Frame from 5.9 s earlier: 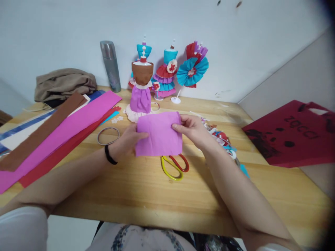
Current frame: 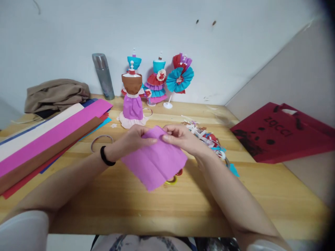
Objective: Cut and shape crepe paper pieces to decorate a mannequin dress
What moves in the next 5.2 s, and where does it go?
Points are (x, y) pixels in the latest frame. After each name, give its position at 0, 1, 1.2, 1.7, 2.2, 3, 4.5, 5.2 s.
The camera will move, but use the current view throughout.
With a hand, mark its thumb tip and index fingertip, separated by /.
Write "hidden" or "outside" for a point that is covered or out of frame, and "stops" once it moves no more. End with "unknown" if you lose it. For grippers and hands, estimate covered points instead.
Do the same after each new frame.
purple crepe paper piece: (155, 158) (150, 138) (148, 147) (151, 167) (148, 170) (150, 172) (147, 168) (147, 166)
left hand: (159, 142)/(155, 143) (148, 137)/(142, 142) (144, 143)/(139, 147) (140, 153)/(137, 157) (139, 160)/(138, 164) (138, 164)/(140, 159) (131, 158)/(135, 155) (134, 156)/(132, 153)
right hand: (161, 139)/(162, 141) (158, 136)/(156, 134) (157, 144)/(155, 142) (157, 153)/(161, 154) (156, 154)/(157, 153) (159, 156)/(160, 152) (164, 155)/(164, 154) (158, 157)/(161, 151)

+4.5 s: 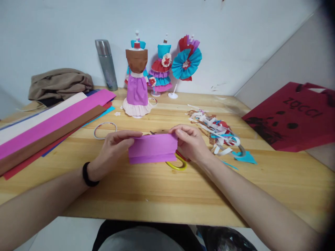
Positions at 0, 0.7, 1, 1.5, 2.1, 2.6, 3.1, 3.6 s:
purple crepe paper piece: (153, 149) (153, 148) (153, 148) (153, 148) (153, 145) (155, 138) (156, 137) (156, 136)
left hand: (135, 139)/(140, 135) (139, 138)/(136, 136) (138, 139)/(138, 135) (137, 138)/(136, 140) (137, 135)/(134, 138) (136, 133)/(133, 136) (136, 133)/(136, 134) (133, 132)/(135, 126)
right hand: (172, 132)/(171, 134) (164, 137)/(167, 133) (165, 137)/(168, 135) (167, 135)/(172, 137) (168, 131)/(176, 135) (172, 130)/(177, 132) (175, 126)/(181, 128) (178, 126)/(182, 128)

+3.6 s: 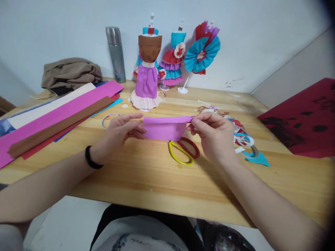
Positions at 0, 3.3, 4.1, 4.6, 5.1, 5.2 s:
purple crepe paper piece: (165, 128) (245, 78) (245, 78) (212, 95) (190, 105) (189, 105)
right hand: (190, 119)/(193, 121) (310, 50)/(333, 46) (317, 51)/(330, 47) (253, 70)/(263, 69) (218, 85)/(224, 87) (215, 87)/(221, 88)

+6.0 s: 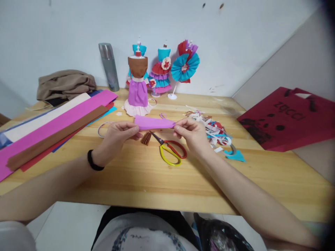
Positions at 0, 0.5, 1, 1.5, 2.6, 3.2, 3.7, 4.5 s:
purple crepe paper piece: (154, 123) (151, 131) (150, 133) stops
left hand: (142, 128)/(139, 131) (137, 134)/(136, 136) (136, 136)/(133, 138) (136, 136)/(133, 137) (134, 135)/(137, 133) (135, 134)/(133, 135) (136, 135)/(134, 136) (137, 135)/(137, 132)
right hand: (172, 126)/(175, 127) (166, 137)/(171, 137) (164, 139)/(170, 139) (164, 140)/(167, 135) (165, 138)/(165, 136) (165, 137)/(168, 137) stops

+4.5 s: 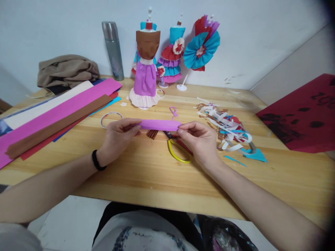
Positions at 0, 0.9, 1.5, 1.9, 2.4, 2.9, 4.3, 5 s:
left hand: (142, 126)/(143, 123) (149, 136)/(147, 125) (149, 136)/(144, 129) (146, 135)/(144, 129) (144, 132)/(143, 130) (143, 131)/(144, 128) (144, 127)/(142, 127) (144, 127)/(141, 126)

